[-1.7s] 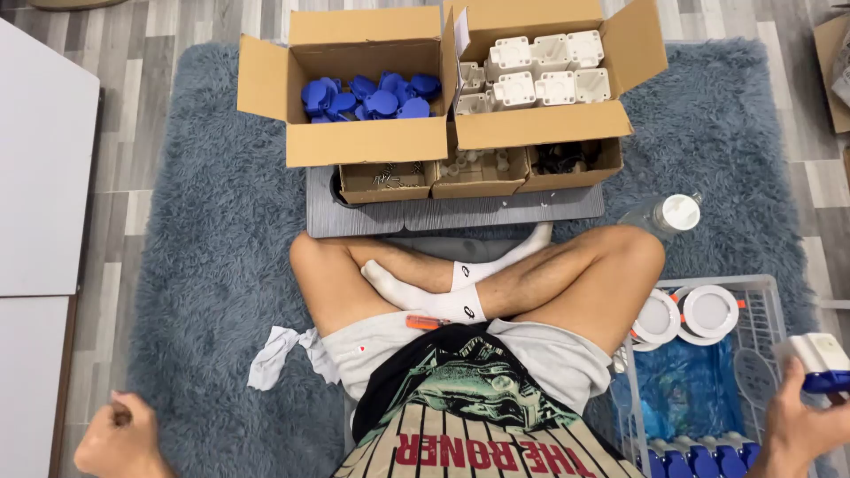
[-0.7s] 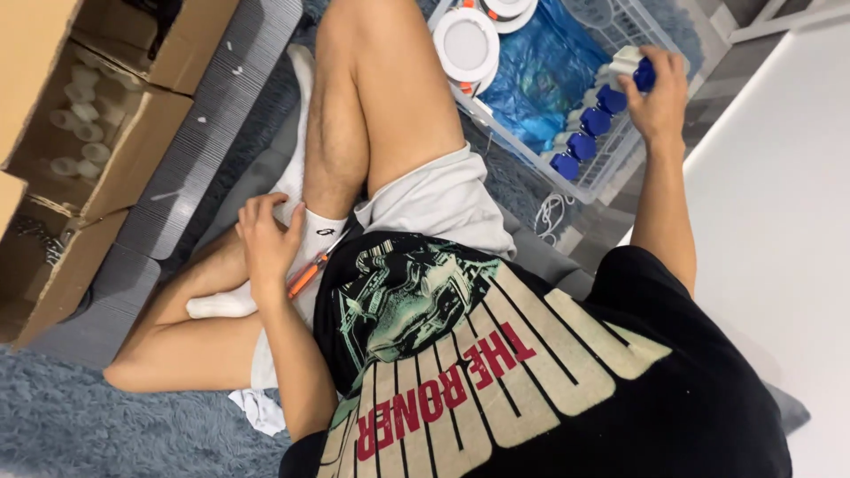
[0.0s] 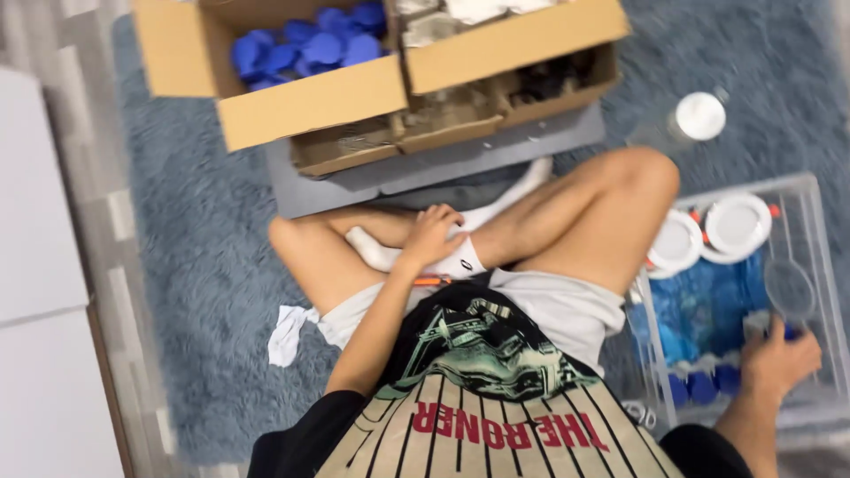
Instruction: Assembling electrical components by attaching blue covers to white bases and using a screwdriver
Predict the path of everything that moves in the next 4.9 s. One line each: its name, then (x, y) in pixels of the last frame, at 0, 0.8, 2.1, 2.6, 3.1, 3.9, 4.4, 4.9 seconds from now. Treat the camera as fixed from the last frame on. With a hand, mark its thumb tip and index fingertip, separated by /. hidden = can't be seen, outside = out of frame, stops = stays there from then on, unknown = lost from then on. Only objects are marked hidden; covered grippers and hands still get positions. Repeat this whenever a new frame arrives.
assembled blue and white socket: (770, 327) (744, 318) stops
blue socket cover: hidden (267, 22) (249, 1) (334, 182) (400, 173) (399, 160) (402, 158) (407, 156)
thin black gasket: hidden hidden hidden hidden hidden hidden (534, 45) (519, 58)
left hand: (465, 235)/(461, 223) (320, 39)/(301, 15) (267, 8)/outside (351, 180)/(353, 149) (392, 182)/(399, 144) (423, 181)/(401, 136) stops
right hand: (754, 326)/(773, 313) (613, 140)/(615, 128) (575, 121)/(578, 112) (546, 61)/(551, 48) (518, 47)/(538, 50) (521, 57)/(518, 43) (525, 54)/(513, 34) (538, 60)/(532, 52)

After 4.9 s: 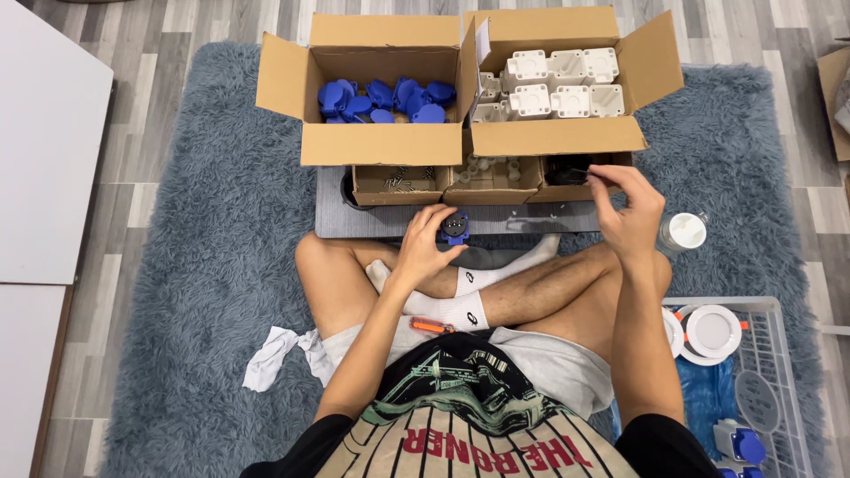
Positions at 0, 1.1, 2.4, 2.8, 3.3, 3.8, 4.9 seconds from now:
thin black gasket: (576, 171) (481, 238) (472, 231) (467, 226) stops
left hand: (462, 249)/(455, 209) (469, 245)/(471, 235) (459, 230)/(462, 231) (454, 227)/(457, 227) (454, 228)/(457, 231) (455, 231)/(456, 234) (469, 246)/(453, 212)
right hand: (590, 176)/(589, 169) (497, 245)/(501, 231) (487, 230)/(484, 228) (481, 224)/(477, 222) (477, 225)/(474, 223) (478, 228)/(475, 229) (477, 237)/(473, 234)

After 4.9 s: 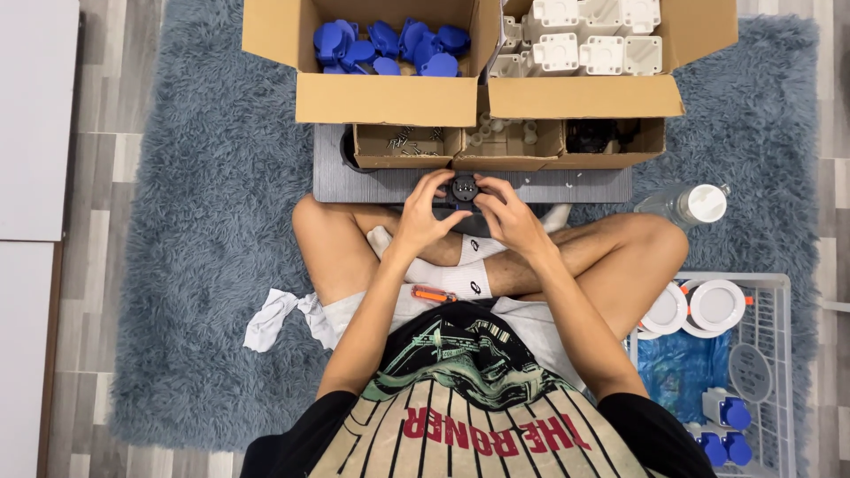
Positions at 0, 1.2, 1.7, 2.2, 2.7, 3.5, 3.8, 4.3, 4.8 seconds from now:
blue socket cover: (464, 191) (462, 189) (464, 191) (465, 191) (465, 190) (467, 182) (465, 185) (444, 209) (435, 216)
white socket base: (555, 53) (555, 53) (555, 53) (555, 53) (555, 53) (555, 53) (555, 53) (555, 53) (571, 47)
left hand: (470, 210)/(454, 172) (470, 211)/(453, 172) (469, 212)/(453, 173) (470, 214)/(456, 173) (469, 213)/(456, 171) (466, 206)/(455, 165) (464, 208)/(454, 168) (451, 229)/(430, 179) (440, 237)/(418, 187)
right hand: (479, 202)/(474, 198) (478, 200)/(476, 199) (479, 204)/(478, 203) (479, 204)/(478, 203) (479, 204)/(479, 201) (475, 205)/(477, 198) (473, 208)/(477, 202) (560, 57)/(579, 29) (555, 47)/(589, 29)

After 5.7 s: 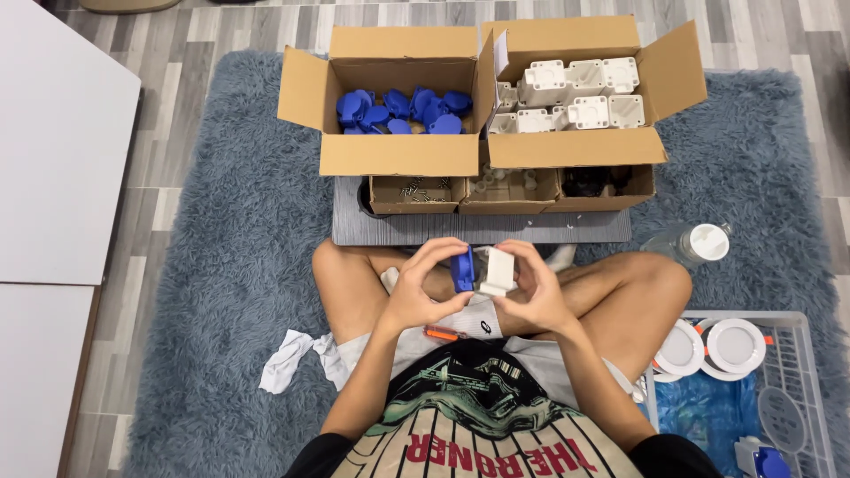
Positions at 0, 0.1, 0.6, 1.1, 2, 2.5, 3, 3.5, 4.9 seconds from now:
blue socket cover: (464, 270) (465, 270) (467, 278) (469, 282) (433, 285) (424, 278) (442, 282) (428, 272) (431, 269)
white socket base: (497, 271) (495, 275) (494, 277) (493, 282) (456, 276) (445, 266) (450, 260) (445, 257) (438, 250)
left hand: (474, 297)/(466, 251) (474, 298)/(468, 252) (473, 304)/(470, 259) (476, 309)/(474, 261) (440, 278)/(456, 251) (428, 267)/(440, 244) (459, 290)/(448, 242) (435, 265)/(436, 238) (438, 262)/(428, 231)
right hand: (489, 301)/(501, 247) (488, 304)/(497, 251) (486, 305)/(495, 254) (479, 311)/(489, 259) (484, 242)/(481, 202) (478, 179)/(493, 182) (470, 181)/(492, 185) (481, 179)/(493, 181) (468, 273)/(466, 255)

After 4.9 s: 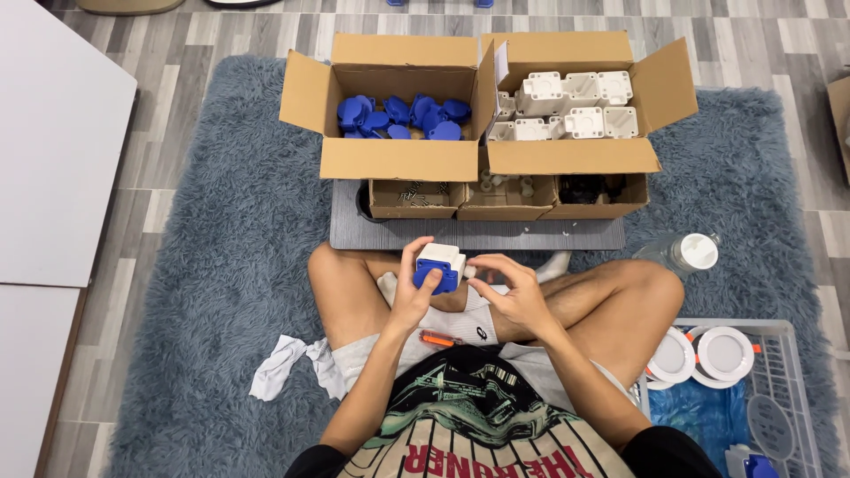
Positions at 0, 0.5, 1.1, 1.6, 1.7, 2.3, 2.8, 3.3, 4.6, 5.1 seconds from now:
blue socket cover: (434, 276) (441, 280) (450, 285) (464, 292) (466, 295) (475, 306) (464, 301) (466, 304) (455, 240) (457, 241)
white socket base: (442, 258) (446, 260) (451, 262) (459, 270) (460, 271) (472, 284) (461, 278) (464, 281) (451, 250) (453, 251)
left hand: (442, 270)/(432, 239) (451, 276)/(438, 243) (470, 287)/(445, 245) (487, 308)/(451, 255) (490, 311)/(453, 258) (493, 315)/(469, 268) (484, 315)/(458, 261) (485, 317)/(461, 263) (474, 268)/(454, 216) (475, 264)/(451, 223)
right hand: (471, 281)/(470, 263) (473, 280)/(471, 268) (475, 278)/(475, 266) (485, 268)/(482, 263) (485, 268)/(482, 264) (492, 262)/(482, 284) (501, 266)/(480, 272) (491, 272)/(481, 289) (425, 352)/(424, 333) (439, 340)/(439, 327)

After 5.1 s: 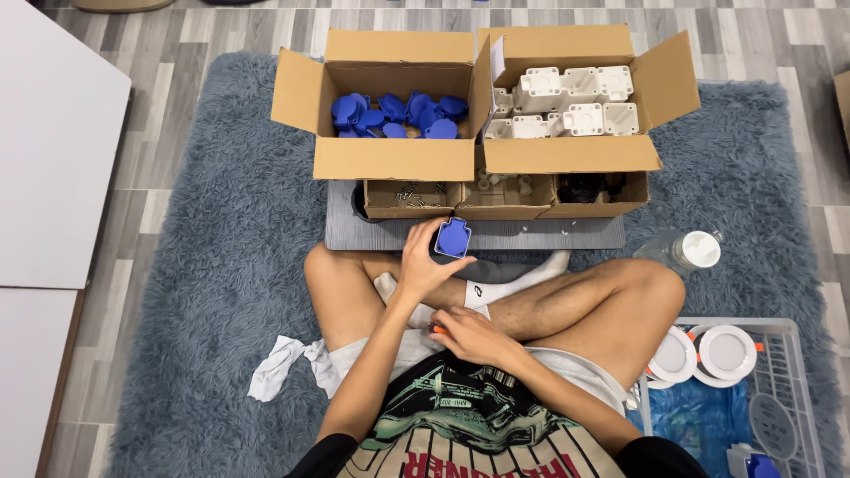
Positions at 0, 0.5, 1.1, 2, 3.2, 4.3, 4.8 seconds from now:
orange-handled screwdriver: (438, 329) (452, 334) (465, 318) (495, 203) (501, 192) (536, 191) (541, 191)
small metal screw: hidden hidden hidden hidden (417, 194) (425, 201) (434, 216)
left hand: (472, 260)/(446, 220) (473, 257)/(444, 217) (473, 258)/(444, 218) (475, 259)/(445, 215) (436, 222)/(419, 199) (429, 205)/(430, 200) (438, 219)/(439, 214)
right hand: (436, 337)/(436, 324) (442, 348)/(439, 330) (460, 331)/(453, 304) (512, 214)/(540, 192) (519, 199)/(543, 180) (575, 190)/(600, 175) (578, 191)/(611, 159)

